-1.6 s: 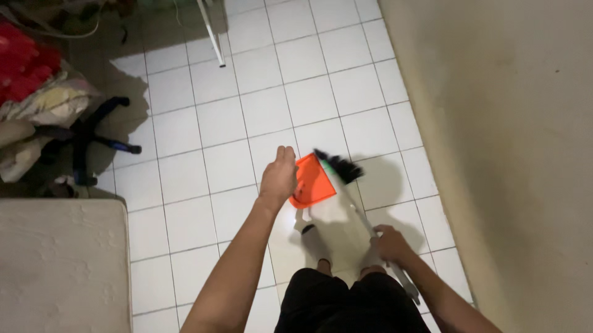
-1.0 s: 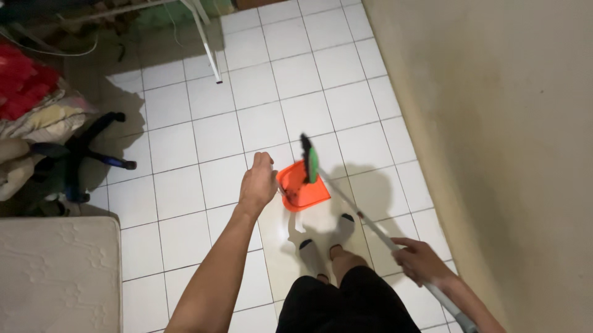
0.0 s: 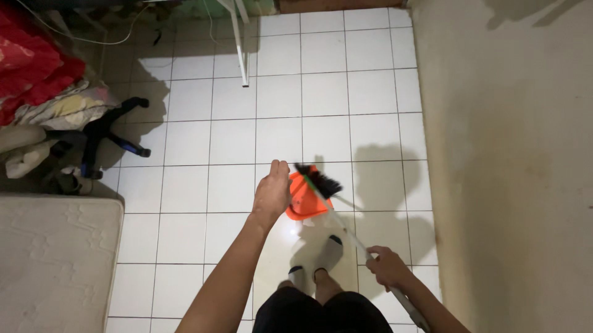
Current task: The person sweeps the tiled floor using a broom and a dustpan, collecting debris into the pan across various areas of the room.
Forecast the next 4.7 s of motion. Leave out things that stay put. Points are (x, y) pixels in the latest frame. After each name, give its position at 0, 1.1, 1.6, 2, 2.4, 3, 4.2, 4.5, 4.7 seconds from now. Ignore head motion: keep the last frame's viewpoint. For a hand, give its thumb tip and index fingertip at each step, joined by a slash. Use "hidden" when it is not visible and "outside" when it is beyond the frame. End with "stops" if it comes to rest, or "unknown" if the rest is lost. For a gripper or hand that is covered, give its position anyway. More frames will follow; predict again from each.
orange long-handled dustpan: (306, 197) (255, 155) (248, 149) (261, 141) (312, 157) (358, 214) (308, 192) (258, 182) (238, 181)
green broom with black bristles and grey handle: (348, 232) (353, 179) (290, 197) (306, 198) (380, 234) (381, 305) (364, 245) (340, 222) (310, 208)
left hand: (289, 183)/(285, 175) (228, 142)/(227, 132) (233, 138)/(236, 122) (247, 126)/(245, 118) (296, 144)/(299, 136) (351, 189)/(363, 184) (274, 167)/(273, 155) (232, 164)/(231, 152) (215, 161)/(212, 151)
right hand: (370, 264)/(368, 252) (356, 212)/(364, 202) (308, 230)/(313, 219) (318, 245)/(322, 237) (371, 281)/(381, 275) (372, 328)/(377, 324) (366, 291)/(372, 279) (340, 252)/(348, 240) (311, 235)/(318, 228)

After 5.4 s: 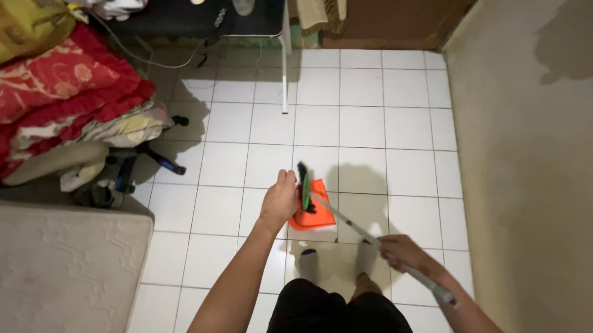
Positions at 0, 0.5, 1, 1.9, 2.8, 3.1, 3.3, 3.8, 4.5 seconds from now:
orange long-handled dustpan: (313, 208) (316, 196) (318, 198) (287, 211) (234, 229) (216, 236) (196, 247) (140, 263) (134, 239)
green broom with black bristles and grey handle: (350, 223) (396, 168) (382, 197) (359, 182) (288, 233) (276, 225) (265, 211) (215, 176) (203, 217)
left hand: (295, 192)/(292, 183) (294, 194)/(288, 183) (295, 196)/(289, 187) (253, 220)/(243, 217) (219, 229)/(211, 226) (196, 247)/(184, 242) (164, 266)/(152, 263) (117, 280)/(103, 283) (118, 258)/(104, 262)
right hand: (380, 248)/(375, 245) (426, 191)/(424, 181) (394, 212)/(396, 207) (399, 195)/(393, 187) (315, 234)/(313, 229) (312, 225)/(309, 221) (302, 214)/(302, 205) (241, 190)/(241, 178) (223, 202)/(224, 200)

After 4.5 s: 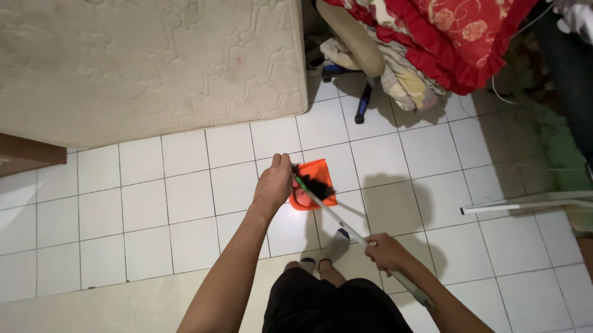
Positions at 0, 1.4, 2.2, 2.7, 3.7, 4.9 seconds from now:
orange long-handled dustpan: (312, 184) (236, 167) (239, 169) (271, 190) (308, 211) (356, 207)
green broom with black bristles and grey handle: (344, 225) (293, 215) (319, 216) (356, 254) (359, 279) (342, 255)
left hand: (291, 176)/(285, 167) (217, 156)/(211, 147) (222, 154)/(220, 144) (262, 176)/(263, 164) (292, 181)/(293, 170) (352, 192)/(355, 182)
right hand: (368, 250)/(367, 242) (302, 239)/(309, 231) (318, 259)/(329, 250) (349, 272)/(359, 269) outside/(369, 321) (345, 295)/(344, 285)

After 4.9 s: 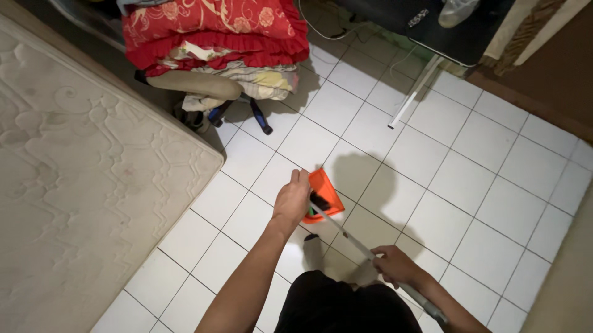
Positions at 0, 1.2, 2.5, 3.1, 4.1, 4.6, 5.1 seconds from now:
orange long-handled dustpan: (321, 196) (380, 189) (364, 179) (351, 196) (326, 244) (307, 284) (305, 289)
green broom with black bristles and grey handle: (347, 236) (443, 147) (416, 122) (377, 154) (374, 176) (347, 190) (358, 256)
left hand: (308, 189)/(303, 181) (359, 189)/(350, 184) (337, 204)/(333, 201) (335, 220)/(326, 220) (305, 278)/(297, 279) (291, 313)/(281, 313) (290, 313)/(282, 315)
right hand: (375, 262)/(369, 255) (463, 170)/(462, 165) (463, 127)/(448, 119) (401, 158)/(395, 153) (422, 169)/(414, 164) (380, 196)/(370, 185) (394, 247)/(383, 239)

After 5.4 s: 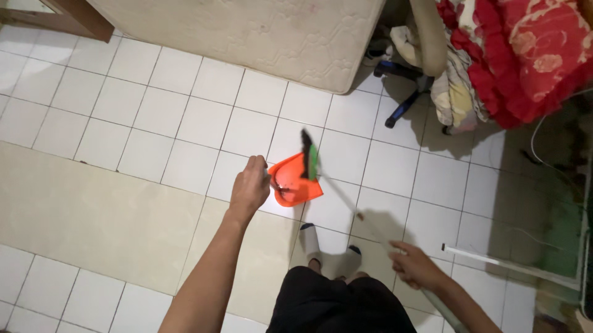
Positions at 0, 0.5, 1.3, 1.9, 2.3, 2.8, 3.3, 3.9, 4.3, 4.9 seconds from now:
orange long-handled dustpan: (295, 181) (332, 195) (333, 212) (277, 231) (243, 236) (230, 236) (181, 233) (151, 225) (147, 218) (88, 198)
green broom with black bristles and grey handle: (360, 216) (444, 207) (374, 240) (380, 206) (328, 217) (286, 249) (283, 203) (248, 190) (225, 228) (202, 166)
left hand: (266, 177)/(263, 167) (309, 189)/(305, 183) (315, 205)/(311, 199) (239, 231)/(233, 224) (219, 233)/(212, 231) (202, 244)/(194, 233) (147, 242)/(135, 236) (126, 230)/(117, 229) (121, 227)/(110, 223) (50, 208)/(37, 200)
right hand: (390, 255)/(385, 247) (451, 236)/(453, 225) (405, 265)/(398, 259) (401, 238)/(401, 227) (344, 241)/(346, 237) (320, 265)/(315, 258) (314, 231)/(314, 216) (259, 206)/(266, 200) (255, 231)/(252, 222) (233, 184)/(234, 176)

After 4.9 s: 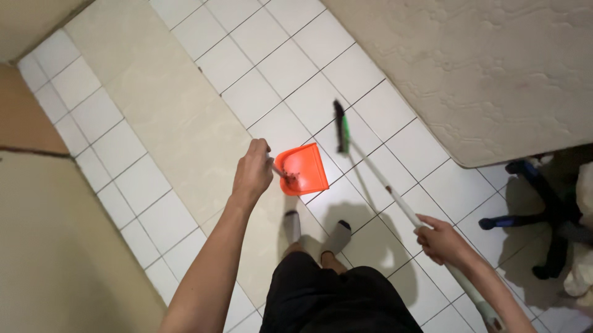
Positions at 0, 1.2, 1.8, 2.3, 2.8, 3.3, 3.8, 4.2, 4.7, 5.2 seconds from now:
orange long-handled dustpan: (300, 170) (290, 131) (291, 110) (301, 106) (299, 97) (271, 45) (271, 20) (270, 8) (281, 6) (304, 45)
green broom with black bristles and grey handle: (389, 191) (314, 185) (374, 158) (371, 157) (332, 157) (356, 105) (343, 101) (286, 90) (318, 93) (370, 147)
left hand: (269, 160)/(267, 150) (272, 120)/(271, 110) (271, 95)/(269, 83) (280, 91)/(278, 80) (270, 82)/(268, 70) (241, 25)/(241, 11) outside outside outside (294, 25)/(298, 15)
right hand: (419, 230)/(413, 218) (334, 213)/(333, 207) (388, 196)/(393, 186) (372, 179)/(377, 177) (354, 182)/(348, 179) (367, 140)/(371, 135) (334, 122)/(341, 125) (292, 111)/(295, 115) (314, 127)/(323, 128) (350, 168)/(358, 173)

